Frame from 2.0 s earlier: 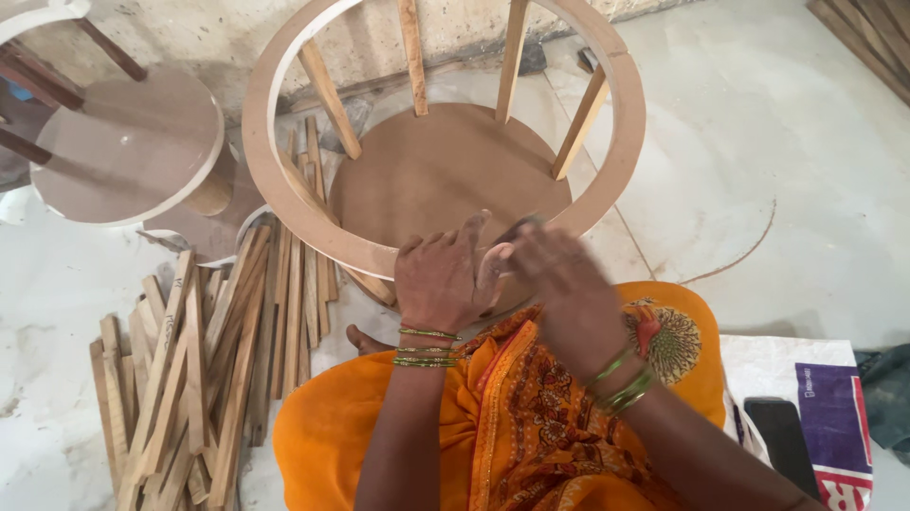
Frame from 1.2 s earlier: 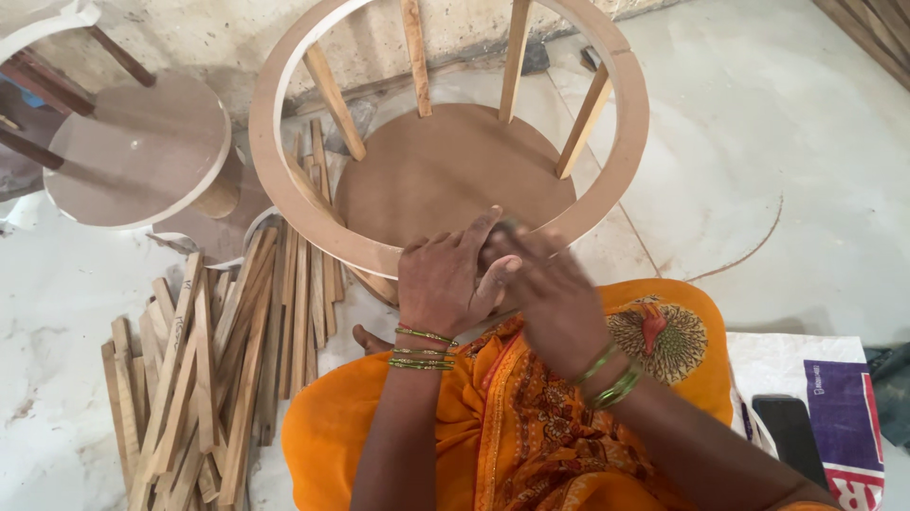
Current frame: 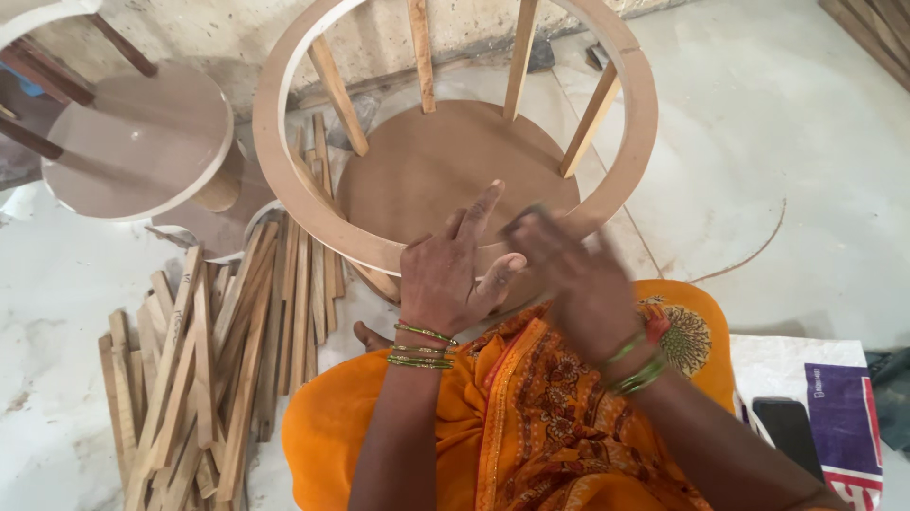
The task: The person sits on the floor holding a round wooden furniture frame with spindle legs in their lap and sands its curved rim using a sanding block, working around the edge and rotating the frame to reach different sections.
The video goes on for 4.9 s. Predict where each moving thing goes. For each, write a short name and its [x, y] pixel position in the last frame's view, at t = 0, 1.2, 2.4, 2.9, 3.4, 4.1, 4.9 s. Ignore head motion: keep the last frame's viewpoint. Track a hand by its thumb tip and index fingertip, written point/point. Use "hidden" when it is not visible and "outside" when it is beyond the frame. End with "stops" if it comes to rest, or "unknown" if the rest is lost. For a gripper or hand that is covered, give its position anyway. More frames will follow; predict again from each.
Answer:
small dark sanding block: [522, 223] [518, 224] [565, 264] [603, 236] [569, 248] [579, 241] [574, 249]
left hand: [526, 256]/[493, 181] [525, 261]/[496, 190] [514, 261]/[482, 226] [509, 260]/[475, 229] [504, 261]/[473, 230] [497, 266]/[469, 233] [496, 267]/[466, 235]
right hand: [570, 281]/[521, 236] [563, 282]/[518, 244] [552, 255]/[576, 222] [584, 247]/[626, 205] [558, 242]/[576, 211] [568, 230]/[599, 191] [572, 231]/[607, 198]

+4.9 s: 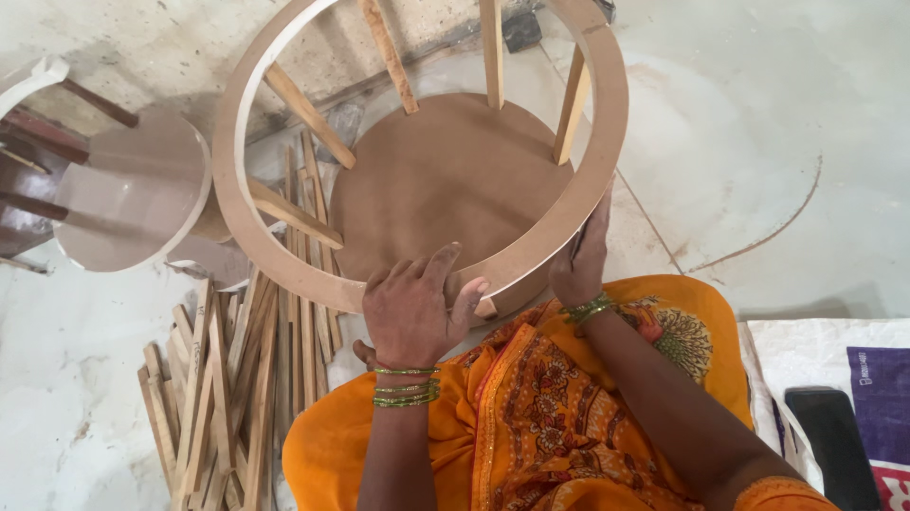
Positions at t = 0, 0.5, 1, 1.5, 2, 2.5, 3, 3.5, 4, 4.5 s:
right hand: [574, 222]/[607, 184] [576, 225]/[612, 188] [570, 227]/[592, 187] [561, 229]/[575, 193] [557, 228]/[567, 200] [557, 226]/[577, 195] [569, 228]/[590, 192] [577, 227]/[605, 191] [579, 226]/[609, 191] [576, 226]/[600, 188]

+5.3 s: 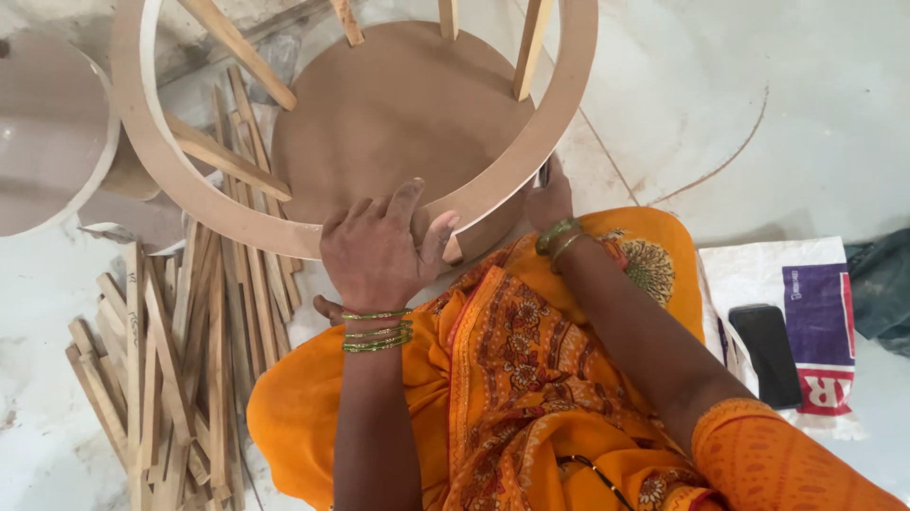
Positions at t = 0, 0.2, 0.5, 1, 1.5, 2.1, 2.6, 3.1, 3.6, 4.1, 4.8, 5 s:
small dark sanding block: [543, 175] [545, 183] [491, 258] [498, 263] [495, 226] [469, 260] hidden hidden hidden hidden [386, 285] [398, 287]
left hand: [454, 211]/[414, 185] [458, 210]/[418, 181] [471, 208]/[426, 183] [484, 203]/[437, 181] [454, 248]/[431, 205] [448, 269]/[417, 234] [433, 278]/[426, 262] [422, 270]/[425, 257] [425, 274]/[426, 260] [413, 276]/[415, 259] [409, 277]/[413, 267] [419, 273]/[427, 257]
right hand: [533, 180]/[552, 133] [526, 191]/[550, 152] [491, 272]/[492, 220] [483, 274]/[492, 222] [488, 236]/[472, 221] [461, 242]/[448, 231] [463, 247]/[449, 231] [479, 198]/[456, 196] [464, 210]/[461, 187] [456, 213]/[450, 193] [459, 217]/[447, 207] [458, 217]/[448, 209]

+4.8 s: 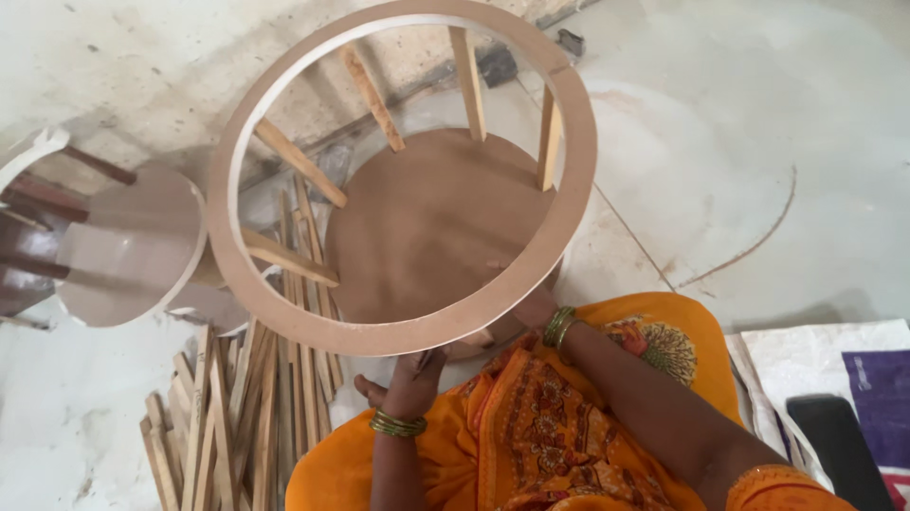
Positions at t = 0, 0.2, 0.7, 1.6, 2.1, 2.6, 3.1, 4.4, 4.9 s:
round wooden frame with spindles: [415, 192] [416, 190] [414, 190] [417, 186] [415, 187] [415, 188] [411, 187] [416, 188] [435, 189]
small dark sanding block: [424, 361] [436, 363] [468, 369] [480, 363] [477, 359] [480, 359] [476, 357] [473, 358] [492, 339]
left hand: [446, 353]/[450, 342] [457, 348]/[464, 332] [481, 392]/[453, 348] [493, 372]/[456, 335] [484, 362]/[467, 333] [487, 369]/[472, 337] [483, 369]/[474, 339] [475, 363]/[463, 332] [494, 346]/[487, 319]
right hand: [494, 293]/[483, 284] [494, 293]/[483, 285] [495, 293]/[484, 283] [494, 292]/[482, 273] [493, 293]/[479, 271] [489, 294]/[477, 275] [490, 296]/[478, 288] [499, 295]/[484, 282] [508, 300]/[501, 290]

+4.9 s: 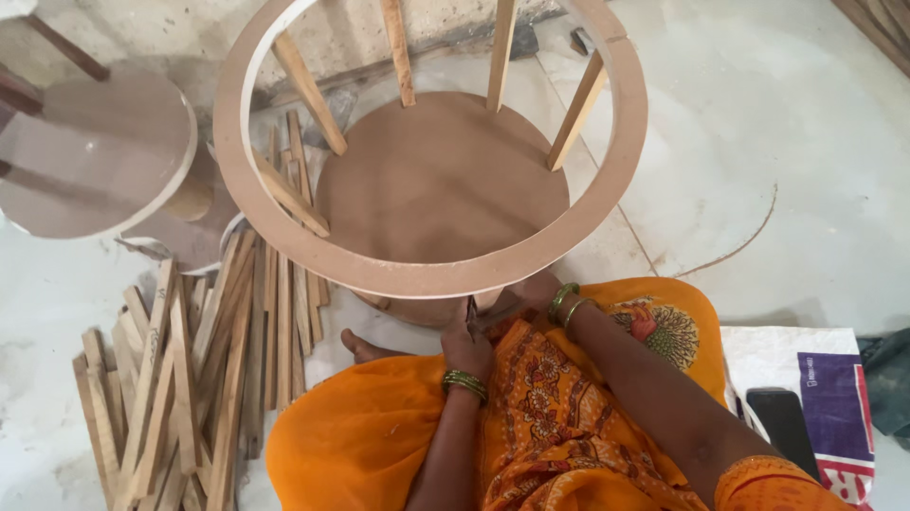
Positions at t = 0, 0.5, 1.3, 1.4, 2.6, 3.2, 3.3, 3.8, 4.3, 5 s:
round wooden frame with spindles: [434, 153] [441, 147] [437, 151] [438, 149] [421, 158] [420, 158] [419, 159] [416, 168] [416, 167] [408, 163]
small dark sanding block: [471, 314] [466, 307] [470, 301] [469, 301] [445, 311] [442, 310] [443, 313] hidden hidden [488, 304]
left hand: [472, 321]/[468, 293] [474, 302]/[467, 292] [467, 302]/[475, 293] [467, 299]/[474, 291] [437, 310]/[434, 289] [435, 314]/[445, 291] [438, 318]/[451, 296] [432, 318]/[452, 314] [433, 316]/[459, 315] [461, 333]/[445, 311]
right hand: [492, 276]/[485, 266] [496, 280]/[489, 273] [501, 284]/[496, 268] [501, 284]/[490, 272] [465, 281]/[460, 271] [468, 281]/[473, 268] [463, 281]/[469, 269] [484, 291]/[476, 308] [488, 277]/[488, 299] [474, 278]/[466, 290]

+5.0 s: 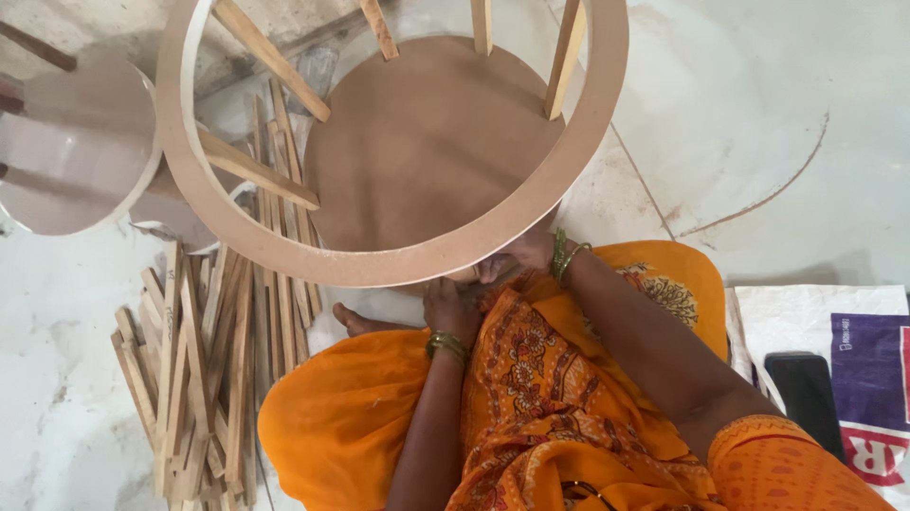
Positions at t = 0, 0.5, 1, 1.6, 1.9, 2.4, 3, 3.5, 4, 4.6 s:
round wooden frame with spindles: [407, 122] [411, 137] [420, 148] [433, 155] stops
left hand: [472, 295]/[455, 273] [459, 282]/[458, 280] [465, 276]/[460, 258] [472, 271]/[465, 260] [475, 269]/[468, 259] [474, 271]/[467, 258] [476, 275]/[468, 256] [474, 261]/[467, 251] [470, 265]/[466, 257] [473, 273]/[468, 263]
right hand: [475, 243]/[468, 255] [474, 246]/[473, 257] [495, 253]/[487, 265] [505, 256]/[496, 243] [530, 254]/[517, 242] [518, 253]/[509, 242] [530, 245]/[521, 236] [521, 243]/[516, 233] [515, 241]/[511, 234] [512, 243]/[509, 237]

